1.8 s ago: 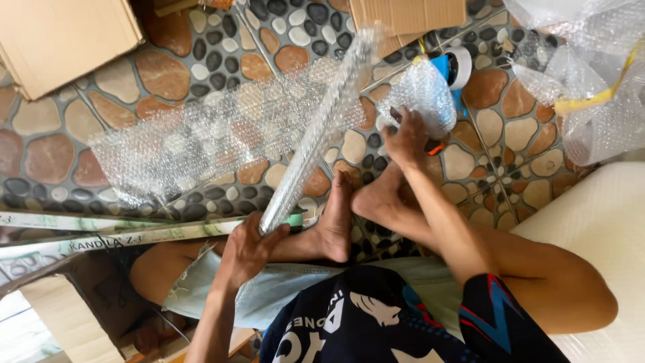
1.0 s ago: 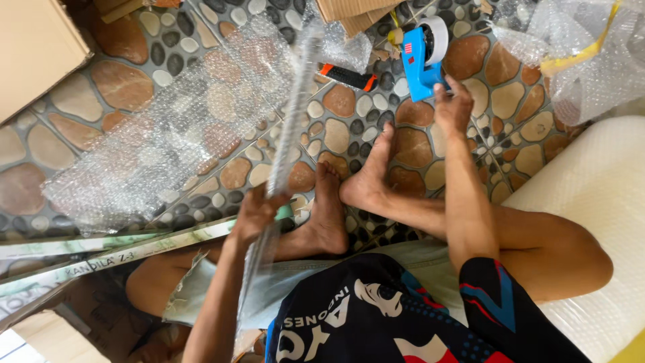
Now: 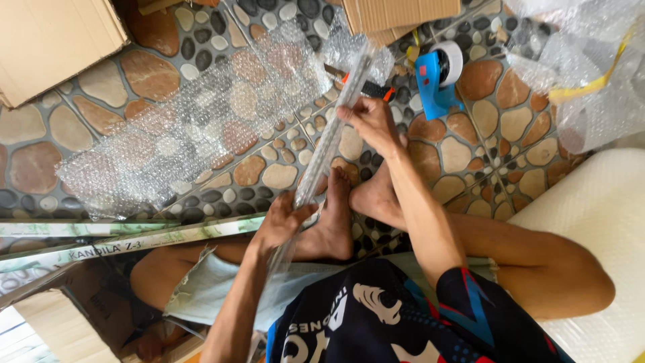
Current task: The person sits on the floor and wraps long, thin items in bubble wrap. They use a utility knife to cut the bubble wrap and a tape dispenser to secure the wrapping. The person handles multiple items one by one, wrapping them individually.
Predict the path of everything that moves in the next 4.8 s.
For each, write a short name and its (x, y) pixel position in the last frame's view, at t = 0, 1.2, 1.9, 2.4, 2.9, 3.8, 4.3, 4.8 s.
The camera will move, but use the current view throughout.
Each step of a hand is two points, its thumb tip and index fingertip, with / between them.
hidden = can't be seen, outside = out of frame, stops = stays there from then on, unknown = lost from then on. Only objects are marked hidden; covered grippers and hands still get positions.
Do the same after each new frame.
bubble-wrapped tube lamp: (316, 169) (312, 159) (319, 154) (307, 152) (300, 139) (293, 136) (292, 129) (300, 155)
left hand: (319, 216)/(315, 215) (319, 186)/(319, 191) (325, 189)/(323, 195) (318, 139)/(316, 148) (324, 132)/(317, 130) (309, 131)/(303, 159) (313, 126)/(309, 147) (296, 139)/(316, 152)
right hand: (338, 111)/(350, 123) (453, 121)/(459, 125) (353, 138)/(362, 121) (459, 104)/(460, 105) (361, 170)/(363, 171) (459, 106)/(459, 107) (402, 158)/(403, 162) (306, 257)/(310, 260)

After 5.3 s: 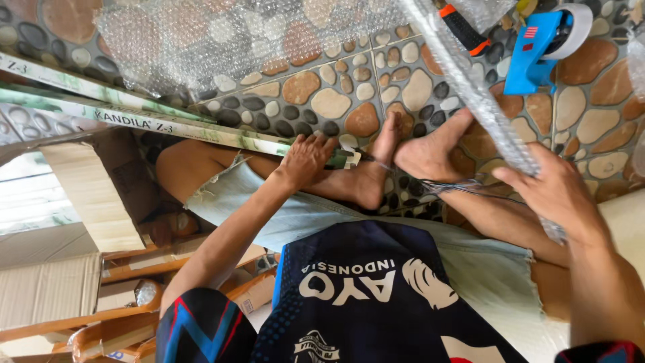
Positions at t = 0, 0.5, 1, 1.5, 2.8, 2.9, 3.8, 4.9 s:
bubble-wrapped tube lamp: (474, 96) (446, 56) (386, 84) (425, 143) (314, 44) (306, 39) (376, 128) hidden
long green-white Kandila box: (161, 125) (107, 79) (76, 52) (108, 103) (128, 68) (127, 51) (130, 93) (135, 95)
left hand: (333, 170)/(338, 147) (319, 64)/(313, 27) outside (274, 105)/(286, 99) (255, 63)/(247, 46) (251, 53)/(241, 32) (331, 154)/(331, 124) (366, 148)/(352, 152)
right hand: (499, 178)/(515, 175) (523, 211)/(530, 172) (495, 218)/(489, 187) (581, 187)/(556, 158) (491, 148)/(486, 141) (490, 166)/(496, 163) (425, 134)/(429, 108) (397, 169)/(385, 126)

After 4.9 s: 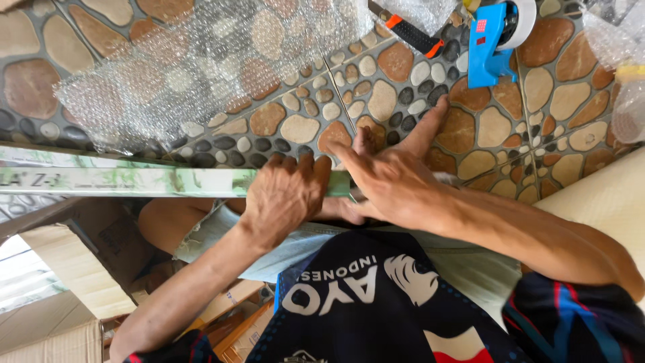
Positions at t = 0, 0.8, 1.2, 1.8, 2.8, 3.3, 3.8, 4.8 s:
long green-white Kandila box: (91, 182) (79, 169) (97, 200) (108, 191) (134, 185) (134, 181) (137, 183) (117, 188)
left hand: (325, 186)/(313, 191) (340, 208)/(312, 194) (334, 199)/(321, 200) (325, 199)/(320, 205) (322, 222)/(327, 222) (321, 195)/(318, 200) (331, 204)/(323, 202) (348, 253)/(315, 207)
right hand: (360, 200)/(338, 163) (347, 215)/(353, 191) (370, 206)/(363, 195) (357, 227)/(366, 208) (338, 216)/(331, 213) (398, 204)/(391, 191) (368, 217)/(357, 211) (343, 218)/(344, 189)

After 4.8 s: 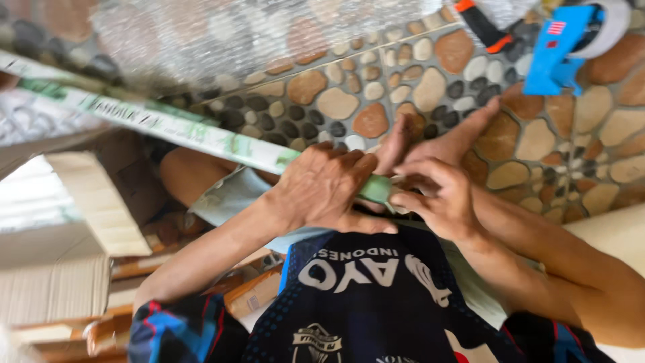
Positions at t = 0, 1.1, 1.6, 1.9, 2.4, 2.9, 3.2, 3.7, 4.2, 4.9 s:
long green-white Kandila box: (161, 123) (156, 127) (152, 133) (147, 113) (101, 119) stops
long green-white Kandila box: hidden hidden hidden hidden hidden outside outside (183, 187) (189, 195) (169, 222)
left hand: (394, 239)/(365, 185) (367, 231)/(350, 203) (358, 235)/(344, 207) (332, 144)/(317, 130) (146, 172)/(143, 172) (78, 190)/(76, 179) (128, 239)/(113, 243) (381, 168)/(386, 147) (356, 183)/(350, 155) (349, 187)/(352, 182)
right hand: (386, 203)/(392, 174) (377, 227)/(381, 214) (366, 221)/(375, 194) (382, 148)/(383, 141) (362, 143)/(363, 139) (375, 142)/(378, 139) (370, 151)/(366, 144) (422, 172)/(422, 146) (418, 174)/(412, 148) (392, 200)/(383, 176)

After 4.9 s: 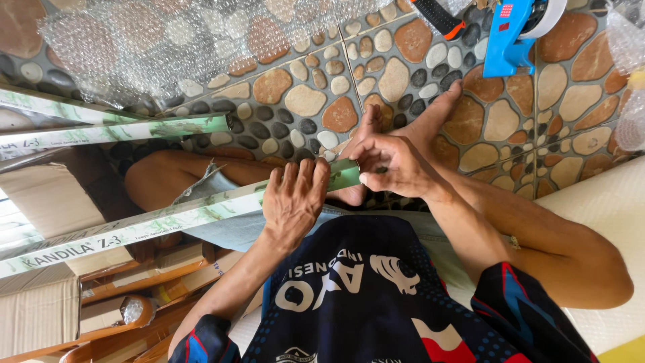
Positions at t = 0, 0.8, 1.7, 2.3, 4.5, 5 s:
long green-white Kandila box: (131, 232) (113, 229) (89, 237) (87, 235) (7, 267) (7, 267)
left hand: (318, 176)/(320, 171) (308, 181)/(307, 173) (293, 207)/(292, 190) (284, 206)/(281, 187) outside outside
right hand: (362, 185)/(351, 162) (347, 166)/(336, 164) (327, 184)/(316, 178) (366, 196)/(347, 197) (137, 248)/(77, 76) (405, 85)/(374, 69)

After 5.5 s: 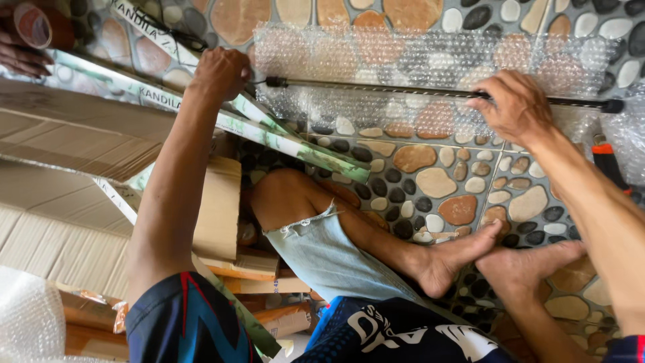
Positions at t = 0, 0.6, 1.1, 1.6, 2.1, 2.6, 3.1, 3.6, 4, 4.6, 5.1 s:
thin black tube lamp: (438, 92) (412, 95) (415, 98) (413, 98) (427, 94) (409, 86) (438, 56) (451, 116) (598, 275) (529, 228) (534, 249)
long bubble wrap sheet: (428, 83) (428, 83) (428, 83) (400, 78) (411, 77) (407, 74) (431, 54) (434, 113) (572, 258) (513, 217) (518, 237)
left hand: (245, 73)/(251, 77) (407, 109)/(404, 88) (403, 111)/(404, 97) (413, 140)/(402, 105) (412, 85)/(406, 84) (427, 82)/(400, 83) (441, 57)/(418, 50) (433, 124)/(438, 99) (548, 318)/(529, 284) (508, 275)/(485, 246) (513, 294)/(507, 270)
right hand: (457, 101)/(468, 88) (457, 103)/(465, 94) (454, 125)/(465, 100) (479, 126)/(475, 127) (493, 96)/(498, 93) (513, 106)/(539, 96) (477, 82)/(509, 42) (556, 127)/(572, 109) outside outside outside/(635, 223)

